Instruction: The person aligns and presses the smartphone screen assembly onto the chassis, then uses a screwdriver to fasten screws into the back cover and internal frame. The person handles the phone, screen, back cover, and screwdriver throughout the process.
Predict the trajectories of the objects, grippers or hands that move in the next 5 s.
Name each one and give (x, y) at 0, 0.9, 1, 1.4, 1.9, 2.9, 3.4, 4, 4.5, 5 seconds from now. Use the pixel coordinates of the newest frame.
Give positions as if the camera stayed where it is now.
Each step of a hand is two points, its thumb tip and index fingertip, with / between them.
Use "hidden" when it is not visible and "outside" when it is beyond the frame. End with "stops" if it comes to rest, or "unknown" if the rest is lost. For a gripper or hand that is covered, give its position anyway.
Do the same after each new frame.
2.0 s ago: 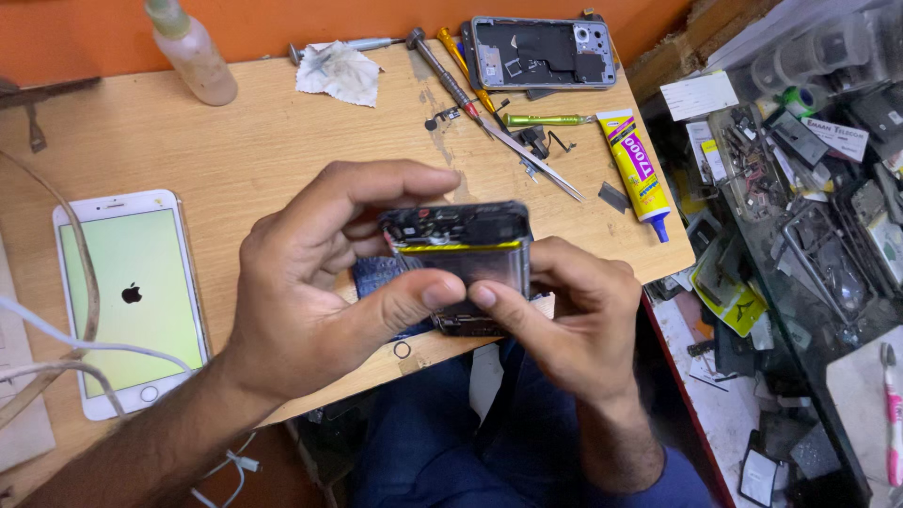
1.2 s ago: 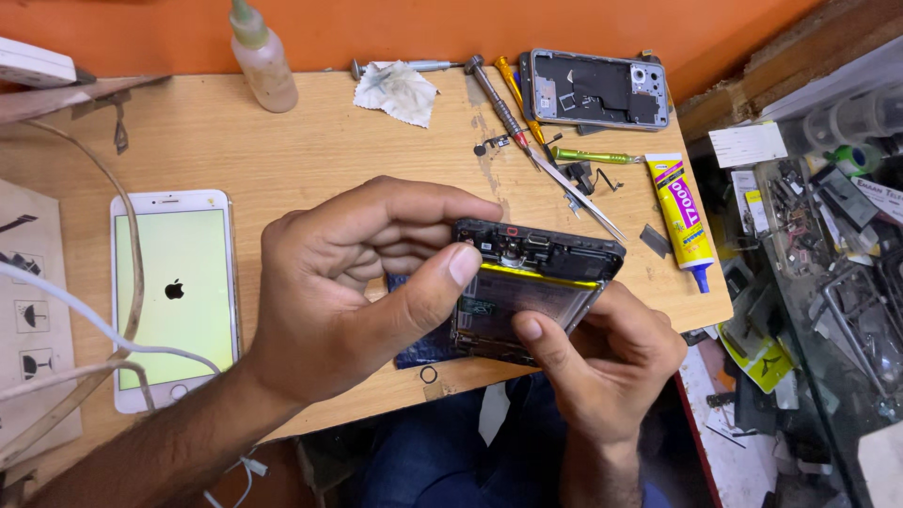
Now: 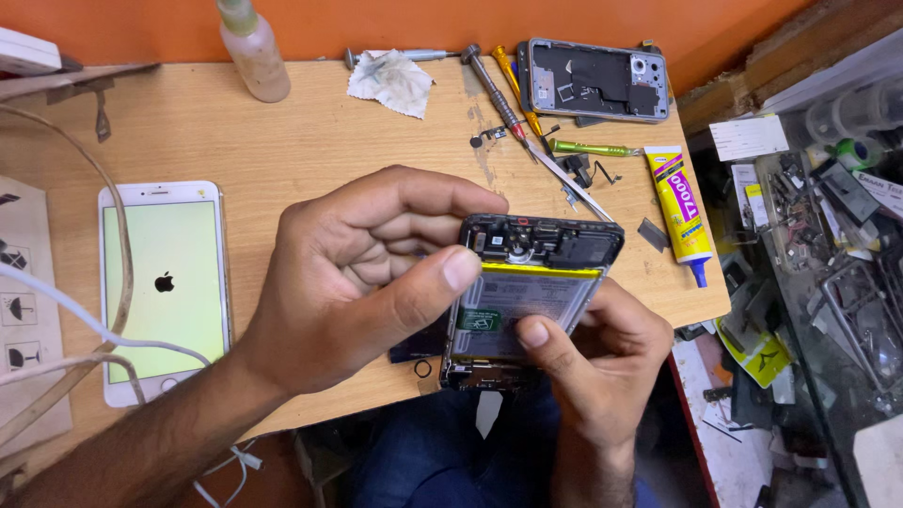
opened smartphone with screen and exposed battery: (522, 299) (469, 314) (466, 314) (470, 316) (544, 292) (578, 345) (573, 341) (561, 325) (553, 332) (482, 269)
left hand: (445, 270)/(468, 219) (490, 266)/(479, 248) (487, 266)/(475, 251) (491, 265)/(480, 248) (531, 324)/(554, 313) (541, 383)/(546, 352) (530, 365)/(533, 350) (495, 355)/(519, 305) (448, 272)/(447, 238) (446, 328)/(393, 222)
right hand: (531, 319)/(537, 302) (482, 330)/(481, 306) (479, 331)/(479, 307) (483, 329)/(480, 299) (567, 271)/(537, 240) (537, 343)/(565, 296) (528, 331)/(558, 291) (544, 308)/(566, 281) (581, 340)/(580, 314) (512, 278)/(491, 244)

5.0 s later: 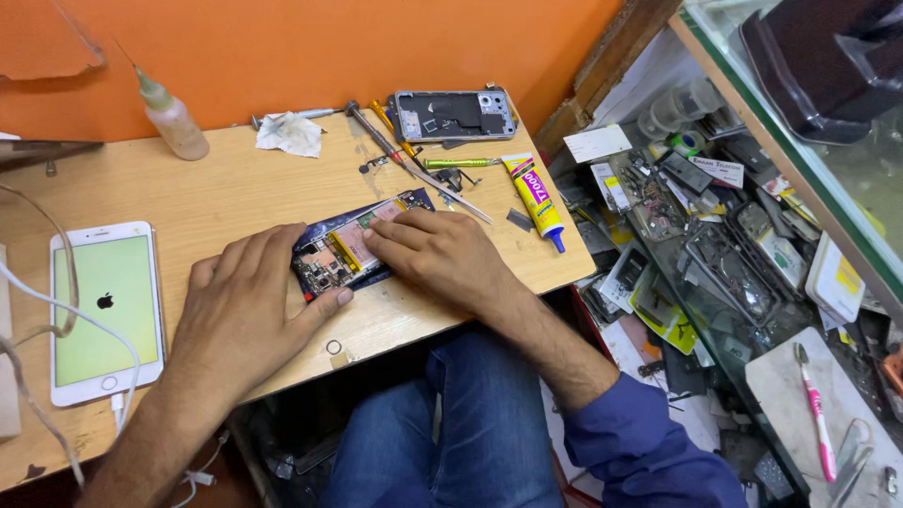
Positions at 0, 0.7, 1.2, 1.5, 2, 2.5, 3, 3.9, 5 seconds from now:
opened smartphone with screen and exposed battery: (360, 244) (357, 237) (356, 237) (360, 239) (355, 247) (342, 249) (342, 249) (340, 251) (336, 253)
silver-blue phone housing frame: (454, 114) (452, 107) (448, 105) (468, 50) (506, 69) (426, 210) (391, 224) (358, 243) (354, 250)
left hand: (344, 297)/(293, 227) (330, 295)/(290, 223) (329, 293)/(287, 223) (330, 290)/(286, 221) (324, 289)/(288, 228) (388, 311)/(391, 288) (309, 268)/(300, 245) (319, 303)/(266, 254) (324, 307)/(259, 240)
right hand: (392, 254)/(367, 228) (478, 142)/(482, 127) (476, 123)/(487, 112) (507, 87)/(519, 79) (538, 91)/(520, 98) (472, 231)/(439, 227) (459, 244)/(475, 203) (421, 221)/(411, 199) (357, 294)/(329, 217)

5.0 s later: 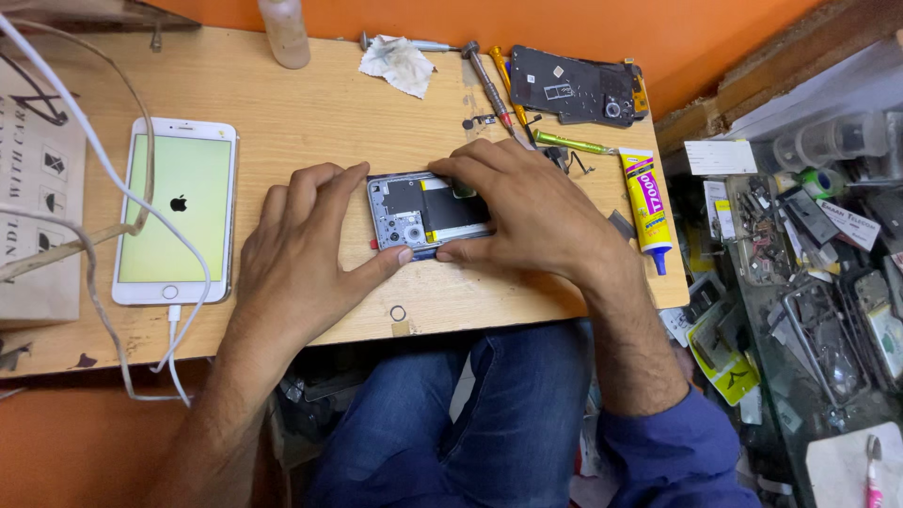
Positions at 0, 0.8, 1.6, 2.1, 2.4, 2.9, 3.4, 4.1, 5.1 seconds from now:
opened smartphone with screen and exposed battery: (443, 209) (454, 221) (518, 175) (564, 176) (598, 197) (592, 200) (581, 190) (590, 202) (503, 217)
silver-blue phone housing frame: (443, 206) (456, 218) (517, 171) (549, 180) (577, 202) (573, 224) (564, 201) (562, 209) (486, 223)
left hand: (406, 260)/(358, 170) (404, 275)/(360, 177) (474, 167)/(469, 129) (511, 174)/(510, 143) (543, 205)/(538, 173) (541, 230)/(539, 197) (531, 198)/(532, 163) (568, 243)/(567, 181) (433, 226)/(429, 206)
right hand: (446, 257)/(438, 165) (461, 264)/(455, 177) (453, 196)/(527, 135) (589, 157)/(585, 137) (602, 214)/(597, 187) (608, 235)/(588, 213) (605, 220)/(583, 182) (582, 220)/(570, 190) (516, 221)/(528, 199)

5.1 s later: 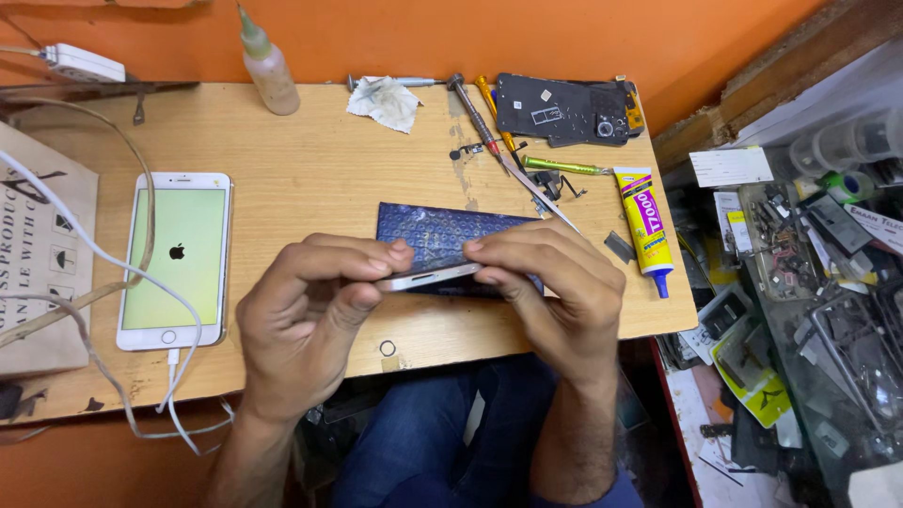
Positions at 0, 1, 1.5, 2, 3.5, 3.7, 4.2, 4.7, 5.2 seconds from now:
opened smartphone with screen and exposed battery: (440, 278) (462, 279) (522, 271) (544, 263) (506, 307) (505, 318) (498, 292) (477, 291) (468, 259)
silver-blue phone housing frame: (437, 277) (462, 278) (523, 267) (545, 258) (505, 308) (505, 322) (498, 290) (477, 291) (468, 256)
left hand: (378, 286)/(374, 266) (440, 285)/(433, 267) (505, 282)/(505, 249) (517, 262)/(513, 250) (538, 351)/(507, 277) (550, 335)/(533, 302) (485, 301)/(477, 272) (488, 287)/(462, 272) (446, 252)/(427, 243)
right hand: (474, 269)/(482, 248) (483, 290)/(487, 273) (536, 279)/(539, 256) (567, 273)/(563, 240) (543, 310)/(552, 285) (534, 325)/(542, 300) (518, 293)/(531, 269) (492, 293)/(499, 273) (519, 269)/(520, 248)

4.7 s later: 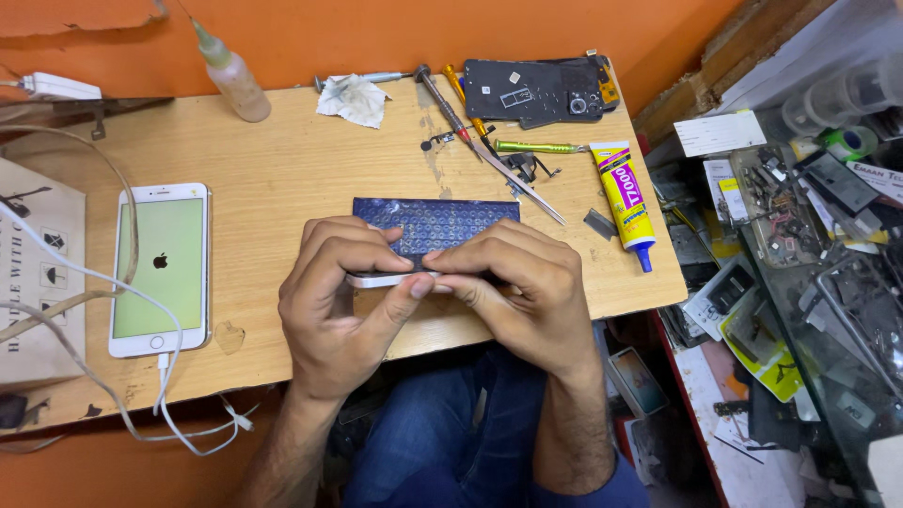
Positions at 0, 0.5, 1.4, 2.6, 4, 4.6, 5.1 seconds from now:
opened smartphone with screen and exposed battery: (420, 281) (417, 250) (390, 232) (489, 285) (469, 262) (487, 291) (477, 247)
silver-blue phone housing frame: (420, 281) (417, 247) (390, 232) (489, 283) (469, 249) (487, 291) (477, 211)
left hand: (431, 275)/(402, 263) (391, 245)/(372, 237) (294, 214)/(314, 223) (472, 300)/(455, 271) (417, 292)/(412, 253) (420, 328)/(403, 269) (418, 270)/(395, 205)
right hand: (438, 282)/(441, 261) (474, 257)/(473, 236) (447, 244)/(456, 193) (490, 289)/(508, 263) (519, 267)/(534, 211) (535, 295)/(543, 264) (536, 247)/(548, 224)

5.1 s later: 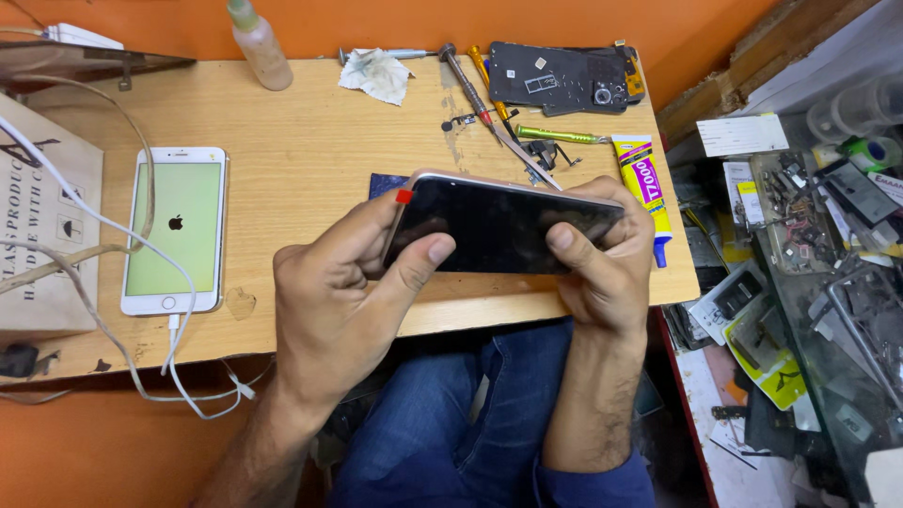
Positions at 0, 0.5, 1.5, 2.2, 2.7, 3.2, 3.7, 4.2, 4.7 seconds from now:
opened smartphone with screen and exposed battery: (501, 226) (492, 205) (525, 245) (508, 293) (521, 285) (451, 245) (432, 253) (454, 258) (457, 212)
silver-blue phone housing frame: (504, 189) (499, 156) (509, 205) (508, 283) (521, 282) (451, 229) (432, 253) (454, 260) (457, 211)
left hand: (443, 243)/(425, 176) (383, 232)/(411, 180) (485, 297)/(452, 231) (476, 320)/(438, 237) (484, 302)/(466, 252) (389, 236)/(369, 196) (367, 258)/(340, 223) (410, 264)/(385, 237) (420, 260)/(364, 160)
right hand: (558, 231)/(570, 209) (552, 238)/(549, 200) (572, 260)/(570, 217) (563, 284)/(587, 251) (557, 281)/(582, 251) (495, 268)/(504, 239) (493, 269)/(490, 245) (506, 268)/(504, 247) (520, 244)/(512, 234)

